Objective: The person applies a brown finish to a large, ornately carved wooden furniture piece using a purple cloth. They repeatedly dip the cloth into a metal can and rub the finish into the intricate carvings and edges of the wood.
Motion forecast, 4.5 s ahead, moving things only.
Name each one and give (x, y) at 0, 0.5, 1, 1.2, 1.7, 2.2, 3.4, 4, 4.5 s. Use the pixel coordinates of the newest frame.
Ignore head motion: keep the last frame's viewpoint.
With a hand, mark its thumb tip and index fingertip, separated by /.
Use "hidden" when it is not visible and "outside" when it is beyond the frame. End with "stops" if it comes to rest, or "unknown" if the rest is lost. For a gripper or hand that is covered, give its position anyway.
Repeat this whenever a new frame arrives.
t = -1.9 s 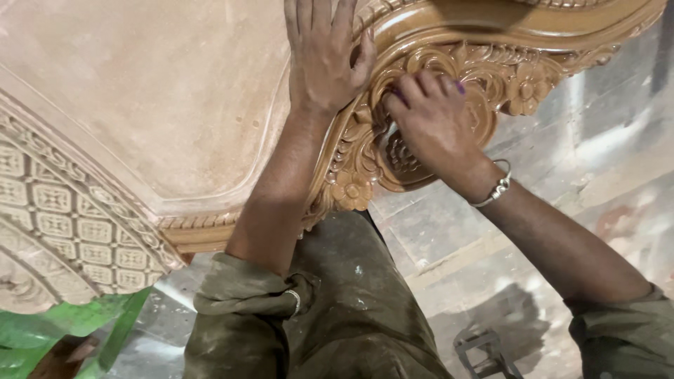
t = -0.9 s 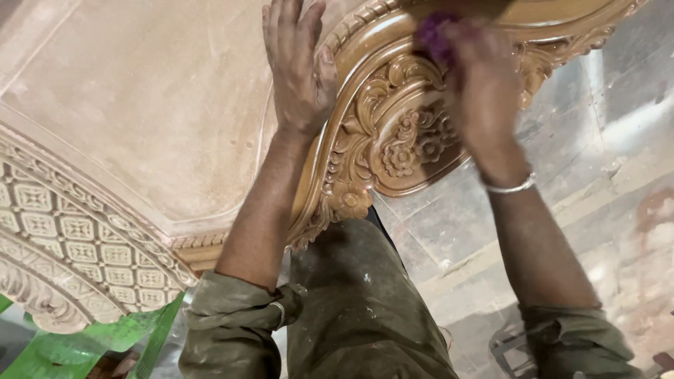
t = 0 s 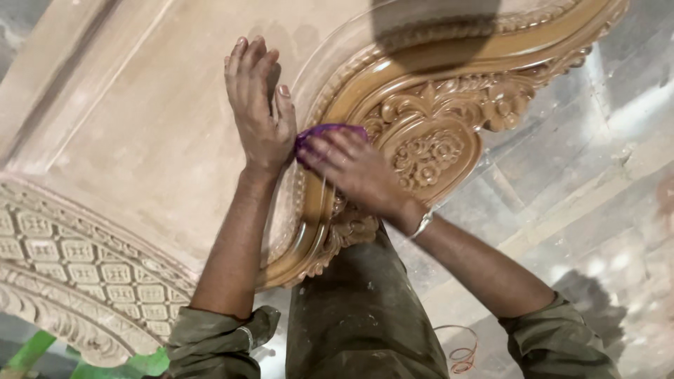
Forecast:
purple cloth: (329, 138) (461, 85) (459, 113) (479, 88) (508, 52) (631, 27) outside (562, 73) (517, 103)
metal can of brown finish: hidden hidden hidden hidden outside outside outside (403, 35) (285, 33)
left hand: (283, 84)/(276, 55) (300, 88)/(286, 55) (297, 83)/(289, 52) (301, 85)/(292, 54) (322, 104)/(311, 66) (313, 106)/(301, 71) (347, 24)/(352, 16) (297, 51)/(281, 19) (272, 31)/outside
right hand: (334, 167)/(316, 135) (465, 113)/(453, 100) (448, 131)/(446, 110) (453, 124)/(456, 92) (503, 66)/(502, 47) (626, 16)/outside outside (522, 96)/(518, 79) (507, 120)/(505, 109)

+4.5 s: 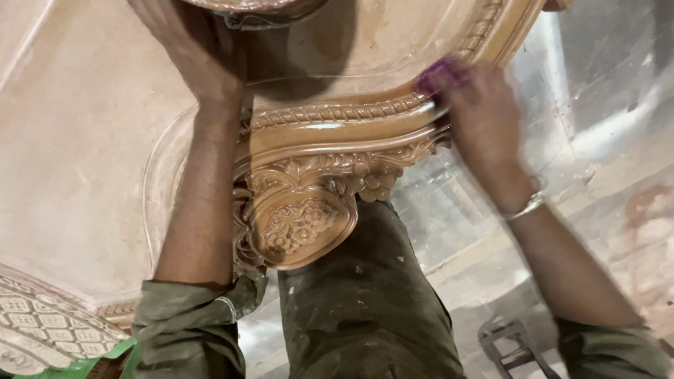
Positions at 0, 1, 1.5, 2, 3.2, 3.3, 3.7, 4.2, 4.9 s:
purple cloth: (440, 77) (456, 34) outside outside (354, 112) (319, 119) (414, 71) (412, 70) outside
left hand: (206, 19)/outside (217, 22)/outside (241, 18)/outside (238, 21)/(145, 6) (233, 17)/outside (222, 6)/outside (206, 45)/(169, 6) (215, 75)/(182, 43) (263, 81)/(229, 50)
right hand: (433, 93)/(431, 84) (447, 50)/(439, 36) (489, 8)/outside (485, 4)/outside (353, 122)/(351, 116) (332, 129)/(336, 124) (414, 81)/(417, 70) (408, 64)/(403, 62) outside

